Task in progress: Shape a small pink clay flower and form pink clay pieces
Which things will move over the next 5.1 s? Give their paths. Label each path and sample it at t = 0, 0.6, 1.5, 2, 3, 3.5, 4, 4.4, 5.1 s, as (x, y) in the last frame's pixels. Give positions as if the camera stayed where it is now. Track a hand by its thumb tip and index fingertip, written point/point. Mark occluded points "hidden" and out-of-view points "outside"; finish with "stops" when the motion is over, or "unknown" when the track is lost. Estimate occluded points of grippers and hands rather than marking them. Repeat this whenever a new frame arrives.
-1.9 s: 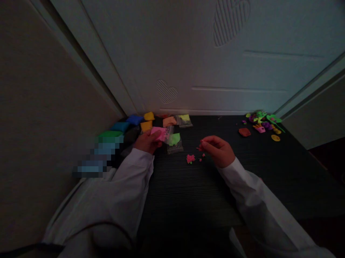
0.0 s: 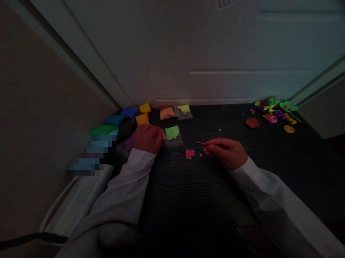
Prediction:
tiny pinch of pink clay: (206, 145) (209, 144) (210, 143) hidden hidden (209, 141) (210, 138) hidden hidden
left hand: (162, 133)/(161, 130) (162, 132)/(161, 131) (162, 133)/(161, 131) (162, 133)/(162, 130) (181, 150)/(182, 142) (190, 161)/(192, 149) stops
right hand: (208, 148)/(205, 144) (213, 146)/(211, 138) (214, 143)/(217, 142) (217, 142)/(222, 140) (219, 136)/(219, 139) (212, 140)/(213, 136) (212, 141)/(211, 137) (213, 140)/(213, 138) (214, 138)/(213, 141)

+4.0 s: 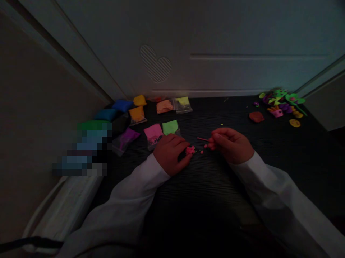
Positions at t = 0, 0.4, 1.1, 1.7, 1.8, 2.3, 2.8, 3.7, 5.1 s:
tiny pinch of pink clay: (212, 134) hidden hidden (212, 136) (211, 135) (212, 135) (206, 142) (200, 150) (198, 151)
left hand: (190, 156)/(191, 145) (192, 157)/(192, 146) (191, 156)/(193, 144) (191, 155)/(195, 142) (192, 154)/(195, 141) (192, 155)/(195, 143) (192, 154)/(193, 143) (194, 157)/(202, 151) (193, 157)/(200, 153)
right hand: (215, 137)/(214, 133) (216, 136)/(216, 133) (217, 134)/(216, 137) (213, 139)/(215, 132) (213, 138)/(215, 130) (214, 136)/(215, 130) (206, 146)/(207, 143) (202, 155)/(204, 150) (202, 156)/(200, 148)

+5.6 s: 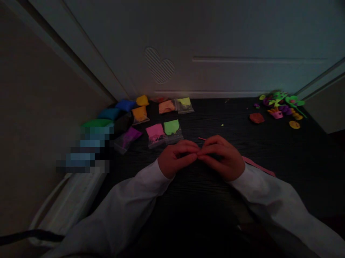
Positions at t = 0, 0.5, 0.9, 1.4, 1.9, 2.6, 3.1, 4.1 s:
tiny pinch of pink clay: (198, 153) (199, 152) (201, 150) (211, 142) (199, 148) (204, 147) (217, 137) (220, 133)
left hand: (196, 158)/(202, 154) (196, 157)/(199, 154) (195, 155)/(197, 154) (195, 154)/(196, 154) (195, 156)/(197, 154) (195, 154)/(197, 153) (201, 167)/(203, 165) (199, 160)/(202, 157)
right hand: (202, 159)/(198, 155) (204, 159)/(197, 153) (208, 155)/(203, 152) (213, 146)/(213, 141) (204, 154)/(197, 149) (206, 151)/(203, 146) (218, 139)/(221, 137) (221, 134)/(221, 134)

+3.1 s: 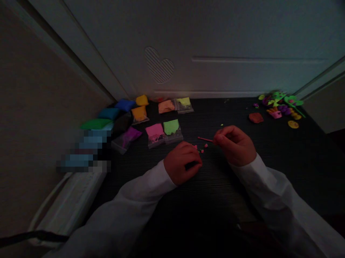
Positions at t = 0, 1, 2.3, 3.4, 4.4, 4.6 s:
left hand: (201, 166)/(203, 164) (199, 160)/(202, 156) (201, 164)/(196, 160) stops
right hand: (217, 138)/(221, 136) (221, 134)/(221, 133) (228, 132)/(230, 134) (225, 132)/(228, 129) (230, 131)/(229, 130) (225, 132)/(225, 128)

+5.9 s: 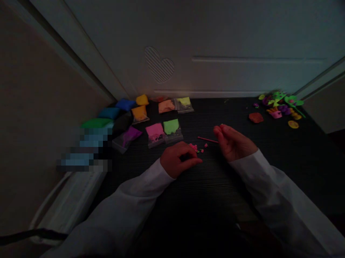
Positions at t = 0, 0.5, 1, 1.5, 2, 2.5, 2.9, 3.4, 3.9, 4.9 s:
left hand: (200, 163)/(196, 160) (201, 162)/(197, 160) (201, 162)/(198, 159) (200, 161)/(199, 160) (201, 163)/(197, 160) (201, 163)/(197, 162) (199, 161)/(202, 159) (200, 163)/(199, 160) (200, 163)/(199, 161) (201, 162)/(203, 154)
right hand: (223, 130)/(224, 125) (222, 131)/(224, 125) (224, 129)/(226, 123) (227, 126)/(225, 123) (230, 125)/(226, 128) (238, 117)/(235, 134) (231, 124)/(228, 129) (231, 126)/(231, 130) (231, 124)/(231, 132) (230, 124)/(227, 131)

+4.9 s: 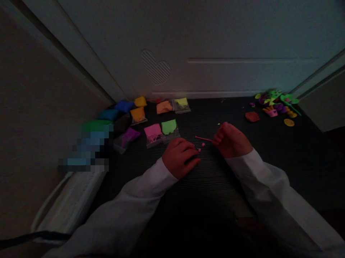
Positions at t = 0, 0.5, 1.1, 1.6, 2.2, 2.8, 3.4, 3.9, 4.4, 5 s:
small pink clay flower: hidden hidden (198, 150) (192, 145) (193, 145) (194, 149) (196, 151) (198, 152) (198, 153) (199, 156)
tiny pinch of pink clay: hidden (207, 142) hidden hidden hidden (200, 146) (198, 149) (199, 150) hidden hidden
left hand: (197, 161)/(199, 153) (201, 155)/(200, 146) (198, 152)/(199, 148) (191, 147)/(194, 144) (192, 148)/(195, 145) (192, 153)/(194, 149) (195, 155)/(197, 151) (196, 156)/(199, 152) (196, 156)/(199, 154) (198, 159)/(201, 158)
right hand: (224, 124)/(222, 131) (209, 143)/(209, 142) (212, 162)/(208, 151) (213, 172)/(207, 158) (219, 166)/(211, 155) (208, 158)/(199, 146) (209, 160)/(198, 148) (206, 156)/(199, 150) (206, 159)/(202, 151) (206, 159)/(202, 156)

